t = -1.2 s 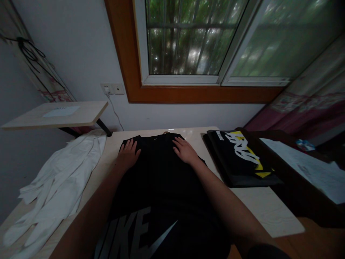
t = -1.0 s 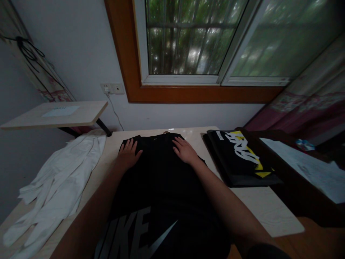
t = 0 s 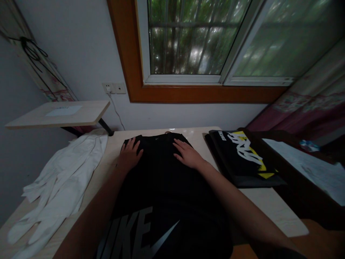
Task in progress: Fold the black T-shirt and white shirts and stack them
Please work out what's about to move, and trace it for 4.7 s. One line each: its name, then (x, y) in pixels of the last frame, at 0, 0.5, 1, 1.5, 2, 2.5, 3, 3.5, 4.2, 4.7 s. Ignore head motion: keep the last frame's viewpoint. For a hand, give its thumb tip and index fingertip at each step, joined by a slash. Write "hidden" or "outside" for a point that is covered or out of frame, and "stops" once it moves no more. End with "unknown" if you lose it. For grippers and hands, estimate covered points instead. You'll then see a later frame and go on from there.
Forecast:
black Nike sleeveless T-shirt: (162, 200) (163, 202) (163, 204) (161, 195) (160, 186) (160, 182) stops
left hand: (142, 150)/(140, 142) (141, 164)/(143, 154) (138, 181)/(140, 165) (137, 167)/(140, 154) (138, 155)/(140, 144) (138, 149)/(140, 139) (138, 149)/(140, 138) (132, 153)/(134, 146) (130, 154)/(132, 144) (127, 158)/(129, 149)
right hand: (175, 155)/(173, 143) (181, 164)/(178, 152) (188, 171)/(183, 157) (183, 161)/(180, 149) unknown

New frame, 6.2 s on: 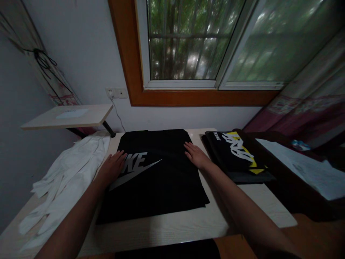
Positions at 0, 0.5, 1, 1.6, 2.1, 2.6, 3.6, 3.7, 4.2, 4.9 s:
left hand: (123, 163)/(127, 155) (123, 162)/(127, 155) (132, 171)/(138, 167) (153, 210)/(159, 201) (148, 200)/(152, 200) (147, 204)/(151, 203) (138, 177)/(143, 172) (133, 175)/(137, 172) (124, 178)/(126, 179) (125, 183)/(125, 183)
right hand: (186, 153)/(184, 146) (185, 151)/(183, 144) (186, 160)/(181, 155) (180, 210)/(177, 196) (193, 191)/(187, 191) (222, 186)/(214, 179) (198, 171)/(192, 167) (192, 169)/(186, 161) (184, 173)/(182, 162) (188, 188)/(181, 174)

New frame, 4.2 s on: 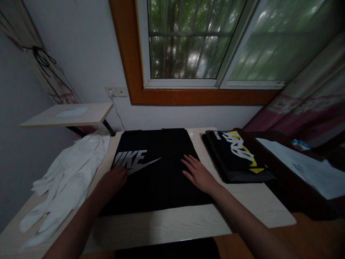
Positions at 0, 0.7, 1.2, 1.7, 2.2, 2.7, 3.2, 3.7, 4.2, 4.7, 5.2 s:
left hand: (125, 177)/(127, 178) (125, 182)/(126, 182) (137, 160)/(137, 153) (136, 151)/(134, 144) (134, 154)/(132, 146) (134, 156)/(131, 148) (133, 157)/(130, 149) (133, 158)/(130, 150) stops
right hand: (185, 172)/(182, 161) (189, 187)/(181, 173) (166, 157)/(167, 147) (169, 146)/(173, 140) (181, 147)/(184, 141) (183, 148)/(185, 142) (184, 149)/(186, 143) (184, 151)/(187, 144) (184, 151)/(187, 145) stops

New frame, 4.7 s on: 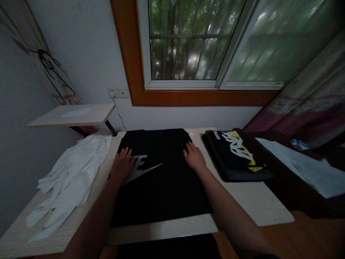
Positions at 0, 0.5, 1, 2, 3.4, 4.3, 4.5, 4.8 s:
black Nike sleeveless T-shirt: (158, 175) (159, 175) (159, 176) (161, 184) (161, 187) (160, 193) stops
left hand: (134, 158)/(131, 150) (134, 158)/(131, 151) (134, 161)/(131, 152) (126, 167)/(127, 168) (139, 167)/(141, 157) (135, 183)/(138, 171) (134, 171)/(136, 166) (134, 165)/(135, 155)
right hand: (185, 151)/(187, 144) (187, 151)/(188, 145) (187, 153)/(188, 145) (190, 153)/(191, 153) (191, 165)/(188, 158) (188, 161)/(192, 167) (186, 157)/(186, 159) (182, 159)/(180, 152)

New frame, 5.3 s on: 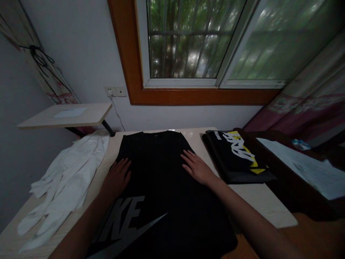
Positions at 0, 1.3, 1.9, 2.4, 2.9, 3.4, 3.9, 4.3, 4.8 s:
left hand: (129, 172)/(132, 162) (140, 150)/(137, 142) (140, 153)/(138, 144) (141, 155)/(142, 146) (143, 156)/(143, 146) (146, 160)/(145, 149) (146, 155)/(145, 145) stops
right hand: (184, 166)/(181, 156) (173, 144)/(174, 138) (171, 146)/(174, 139) (170, 146)/(174, 139) (171, 147)/(174, 139) (173, 149)/(176, 141) (173, 147)/(176, 139) (174, 146)/(177, 139) (180, 151)/(180, 144)

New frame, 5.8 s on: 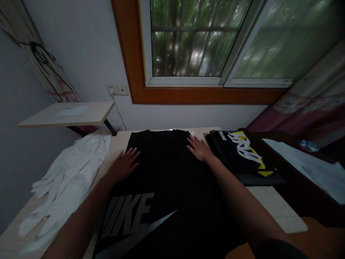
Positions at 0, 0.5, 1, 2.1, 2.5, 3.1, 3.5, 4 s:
black Nike sleeveless T-shirt: (168, 194) (168, 194) (168, 195) (162, 196) (161, 195) (147, 195) (145, 195) (148, 195)
left hand: (138, 165)/(140, 153) (136, 166)/(139, 154) (135, 167)/(137, 156) (166, 150)/(161, 142) (163, 139)/(164, 133) (140, 130)/(142, 123) (134, 138)/(135, 133) (134, 150)/(134, 141)

